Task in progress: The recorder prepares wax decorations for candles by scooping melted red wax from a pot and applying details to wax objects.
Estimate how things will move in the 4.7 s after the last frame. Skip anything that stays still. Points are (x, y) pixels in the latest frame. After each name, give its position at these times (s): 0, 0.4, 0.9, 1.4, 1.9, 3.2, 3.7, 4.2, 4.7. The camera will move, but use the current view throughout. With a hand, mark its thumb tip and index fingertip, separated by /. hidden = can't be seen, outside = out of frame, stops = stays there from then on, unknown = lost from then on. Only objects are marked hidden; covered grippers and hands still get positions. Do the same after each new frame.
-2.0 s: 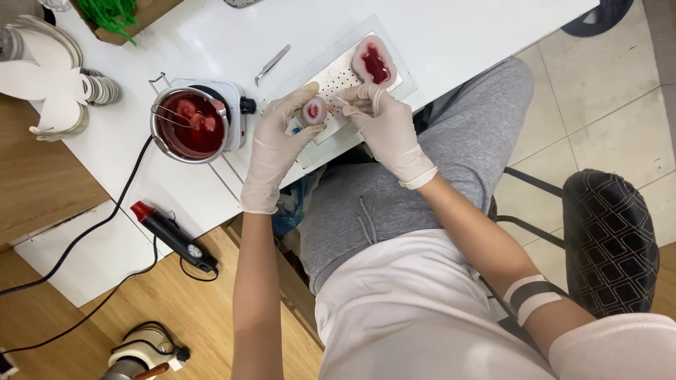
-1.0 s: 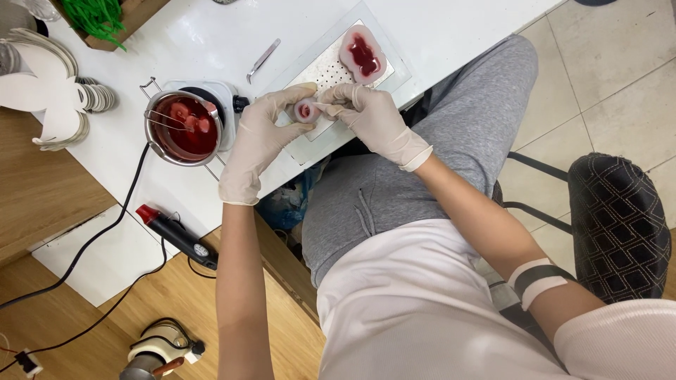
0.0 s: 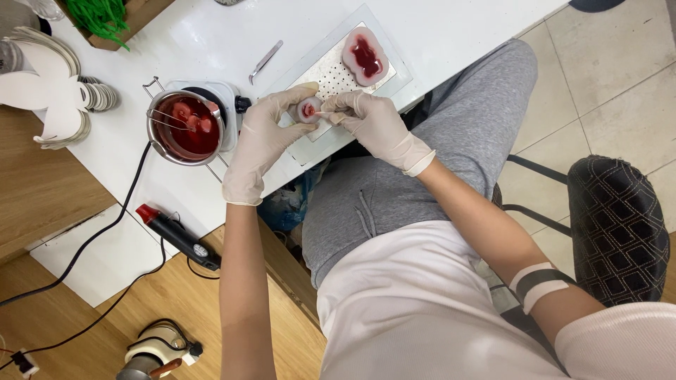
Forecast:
left hand: (317, 127)/(313, 89) (316, 128)/(308, 89) (318, 125)/(299, 87) (317, 123)/(302, 85) stops
right hand: (330, 118)/(326, 107) (333, 116)/(333, 106) (331, 111)/(330, 105) (329, 116)/(325, 114) (328, 114)/(320, 112) (326, 107)/(324, 105) (325, 108)/(324, 106) (324, 108)/(324, 106) (335, 105)/(332, 103)

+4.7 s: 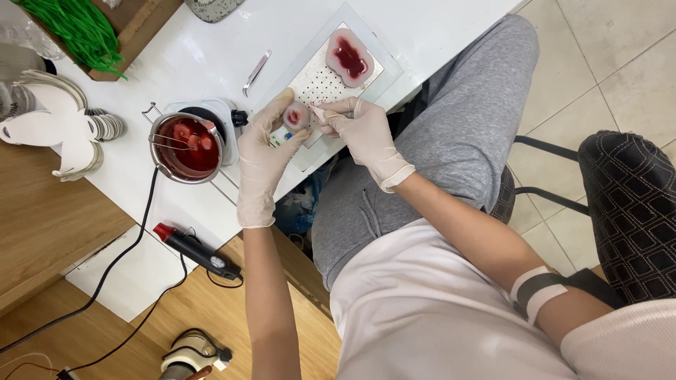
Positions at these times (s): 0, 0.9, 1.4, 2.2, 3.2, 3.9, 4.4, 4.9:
small pale scraping tool: (318, 112) (314, 114) (312, 115) (311, 121) (332, 112) (332, 109) (333, 122) (245, 144)
left hand: (308, 131)/(290, 95) (308, 128)/(290, 93) (308, 128)/(292, 93) (308, 131)/(290, 95) (308, 137)/(287, 99) (310, 141)/(284, 98) (283, 177)/(250, 150) (229, 205)/(218, 201)
right hand: (326, 111)/(323, 110) (321, 113)/(320, 112) (320, 116)/(317, 113) (316, 118)/(313, 116) (334, 117)/(336, 102) (330, 112)/(334, 98) (339, 127)/(342, 115) (253, 149)/(252, 129)

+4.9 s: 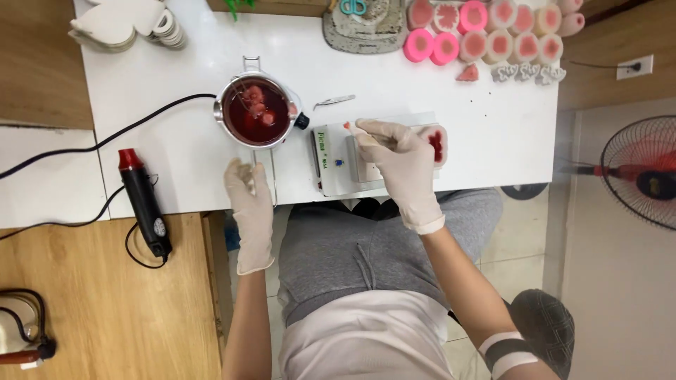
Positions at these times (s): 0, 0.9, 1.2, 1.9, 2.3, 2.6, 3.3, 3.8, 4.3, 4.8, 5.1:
small round silicone mold with red wax: (370, 144) (370, 144) (370, 144) (370, 144) (370, 144) (370, 144) (370, 144) (367, 135) (363, 133) (372, 139) (372, 138)
small pale scraping tool: (354, 130) (291, 109) (293, 110) (294, 106) (298, 106) (317, 89) (403, 165) (391, 152) (368, 149) stops
left hand: (258, 167)/(239, 158) (263, 159)/(291, 157) (263, 159)/(293, 157) (265, 155)/(293, 154) (264, 156)/(292, 157) (264, 156)/(291, 156) (323, 173)/(302, 138) (372, 154)/(377, 107) (375, 149)/(371, 115) (387, 154)/(383, 118) (389, 154)/(383, 118)
right hand: (363, 137)/(364, 123) (293, 108)/(312, 101) (302, 107)/(309, 101) (299, 103)/(304, 102) (304, 102)/(311, 101) (326, 91)/(328, 83) (403, 171)/(408, 161) (393, 151)/(393, 146) (371, 158)/(367, 149) (380, 151)/(373, 140) (377, 151)/(370, 141)

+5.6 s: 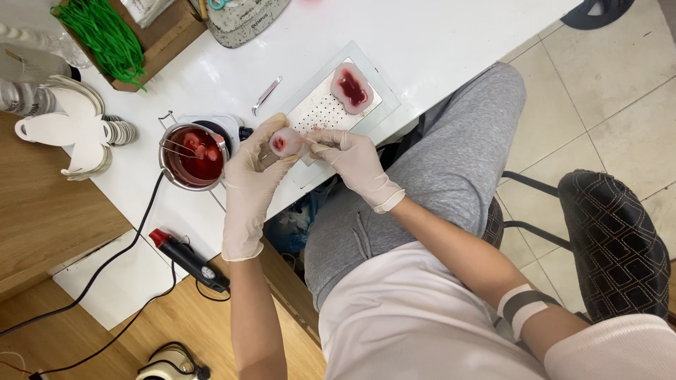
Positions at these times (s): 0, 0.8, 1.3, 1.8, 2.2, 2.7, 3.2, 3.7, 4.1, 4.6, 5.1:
right hand: (314, 147)/(307, 136) (310, 145)/(306, 140) (313, 143)/(309, 138) (313, 143)/(309, 139) (311, 142)/(308, 139) (311, 145)/(308, 143) (325, 139)/(323, 134) (325, 143)/(324, 138) stops

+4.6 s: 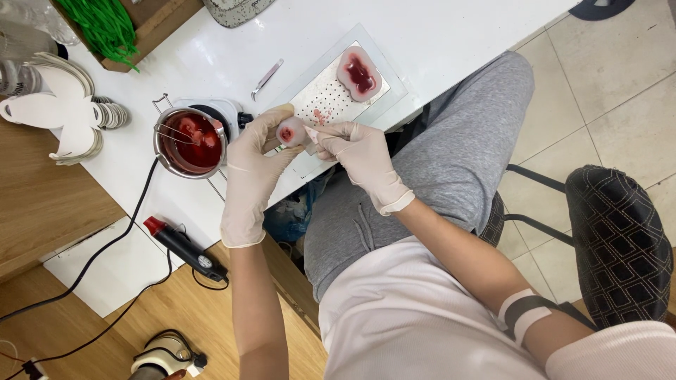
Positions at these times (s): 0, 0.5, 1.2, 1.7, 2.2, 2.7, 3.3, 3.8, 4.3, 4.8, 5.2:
small round silicone mold with red wax: (290, 132) (294, 130) (302, 121) (302, 120) (302, 120) (308, 120) (310, 117) (314, 115) stops
small pale scraping tool: (312, 133) (313, 135) (355, 117) (352, 115) (359, 112) (334, 108) (331, 114) (328, 121) (324, 117) (330, 118) (324, 116)
left hand: (303, 145)/(290, 110) (305, 141)/(291, 108) (314, 140)/(310, 104) (316, 148)/(307, 99) (316, 148)/(311, 101) (321, 137)/(306, 90) (320, 132)/(308, 92) (321, 132)/(309, 93) (323, 131)/(310, 92) (325, 133)/(308, 90) (321, 136)/(305, 98)
right hand: (320, 136)/(318, 133) (323, 137)/(320, 132) (356, 125)/(360, 114) (354, 120)/(358, 110) (363, 117)/(367, 110) (341, 110)/(343, 97) (333, 114)/(338, 103) (328, 124)/(333, 112) (328, 120)/(334, 108) (333, 118)/(341, 107) (327, 116)/(334, 108)

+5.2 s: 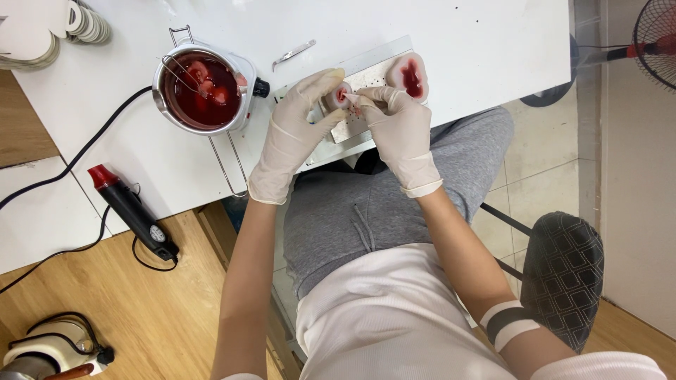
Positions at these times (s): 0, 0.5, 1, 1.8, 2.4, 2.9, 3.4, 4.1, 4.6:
small pale scraping tool: (352, 97) (350, 96) (335, 85) (232, 97) (235, 58) (367, 42) (358, 62) (351, 69) (349, 70)
left hand: (345, 115)/(342, 73) (345, 118)/(343, 82) (320, 128)/(302, 74) (221, 159)/(207, 147) (217, 161)/(205, 142) (338, 126)/(296, 83) (337, 105)/(327, 66) (338, 112)/(339, 60) (340, 108)/(343, 62)
right hand: (357, 97)/(361, 93) (359, 98)/(360, 92) (344, 85)/(339, 79) (244, 106)/(233, 101) (241, 59)/(242, 47) (373, 38)/(379, 28) (364, 60)/(361, 53) (361, 65)/(359, 58) (358, 68)/(357, 63)

